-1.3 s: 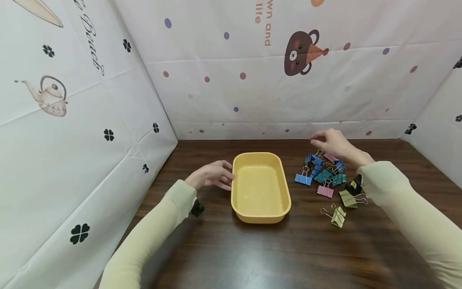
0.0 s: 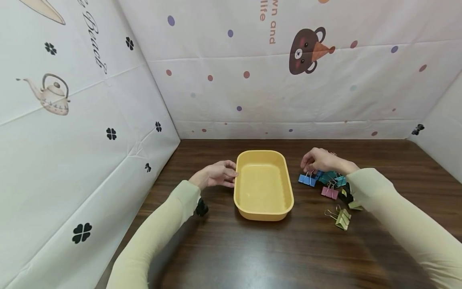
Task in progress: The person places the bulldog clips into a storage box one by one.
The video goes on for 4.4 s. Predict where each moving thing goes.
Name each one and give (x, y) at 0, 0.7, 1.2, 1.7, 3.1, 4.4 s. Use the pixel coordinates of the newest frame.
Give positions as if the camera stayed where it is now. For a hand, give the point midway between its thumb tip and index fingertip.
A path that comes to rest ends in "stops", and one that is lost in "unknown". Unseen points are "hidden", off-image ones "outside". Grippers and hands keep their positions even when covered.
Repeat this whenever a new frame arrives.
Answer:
blue binder clip: (308, 179) (304, 174) (301, 163) (290, 157) (260, 171) (254, 176)
right hand: (308, 169) (307, 164) (305, 153) (293, 145) (259, 161) (329, 170)

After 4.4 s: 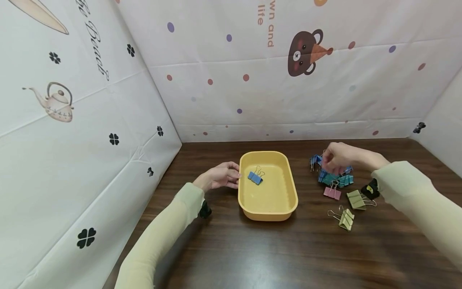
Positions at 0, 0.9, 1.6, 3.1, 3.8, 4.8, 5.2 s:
pink binder clip: (332, 193) (332, 192) (317, 178) (275, 160) (274, 172) stops
right hand: (330, 170) (337, 184) (324, 170) (280, 153) (281, 148) (327, 148) (327, 151)

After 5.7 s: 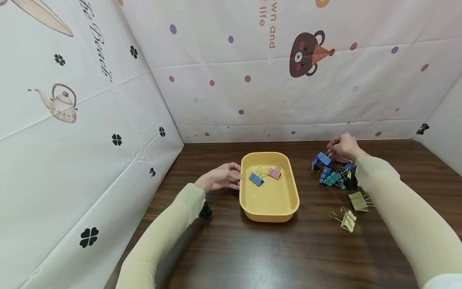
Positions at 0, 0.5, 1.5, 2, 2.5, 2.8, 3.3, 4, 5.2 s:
blue binder clip: (324, 158) (320, 150) (291, 149) (277, 158) (267, 172) stops
blue binder clip: (315, 162) (315, 162) (315, 162) (315, 162) (315, 162) (315, 162) hidden hidden (275, 148)
right hand: (333, 149) (329, 140) (297, 138) (280, 146) (278, 152) (300, 146) (314, 163) (313, 159) (275, 151)

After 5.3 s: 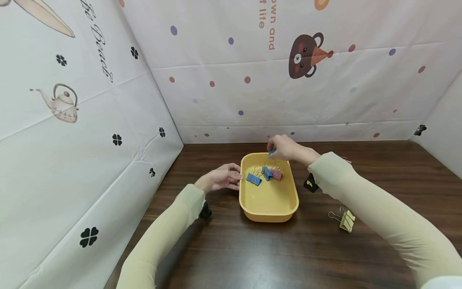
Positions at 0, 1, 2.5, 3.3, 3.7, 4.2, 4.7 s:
blue binder clip: (272, 151) (267, 186) stops
pink binder clip: hidden (340, 161) (338, 160) (328, 148) (319, 144) (302, 144) (285, 150)
right hand: (272, 154) (309, 143) (346, 159) (336, 148) (325, 144) (306, 143) (286, 148)

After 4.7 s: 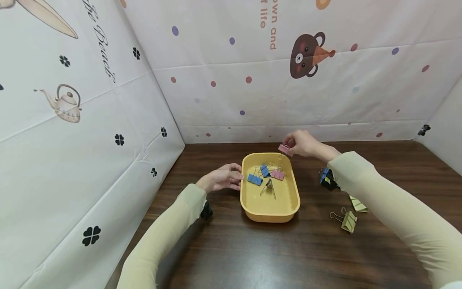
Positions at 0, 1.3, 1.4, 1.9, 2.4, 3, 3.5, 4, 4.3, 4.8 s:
pink binder clip: (286, 150) (273, 183) stops
blue binder clip: (324, 174) (324, 174) (324, 174) (323, 180) (322, 179) (314, 171) (302, 165) (289, 160) (281, 160) (271, 162)
right hand: (288, 148) (310, 156) (314, 160) (321, 172) (323, 173) (315, 167) (303, 160) (289, 156) (281, 156) (270, 159)

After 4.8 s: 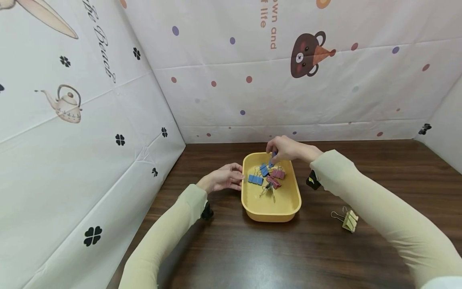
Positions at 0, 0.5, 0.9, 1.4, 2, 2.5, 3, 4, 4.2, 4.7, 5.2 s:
blue binder clip: (272, 161) (266, 165) (266, 175) stops
teal binder clip: (333, 180) (333, 180) (333, 180) (333, 180) (333, 179) (333, 182) (329, 179) (309, 159) (303, 157) (288, 154) (277, 157)
right hand: (271, 159) (266, 161) (281, 155) (311, 161) (329, 176) (334, 179) (331, 175) (309, 156) (303, 154) (288, 151) (277, 154)

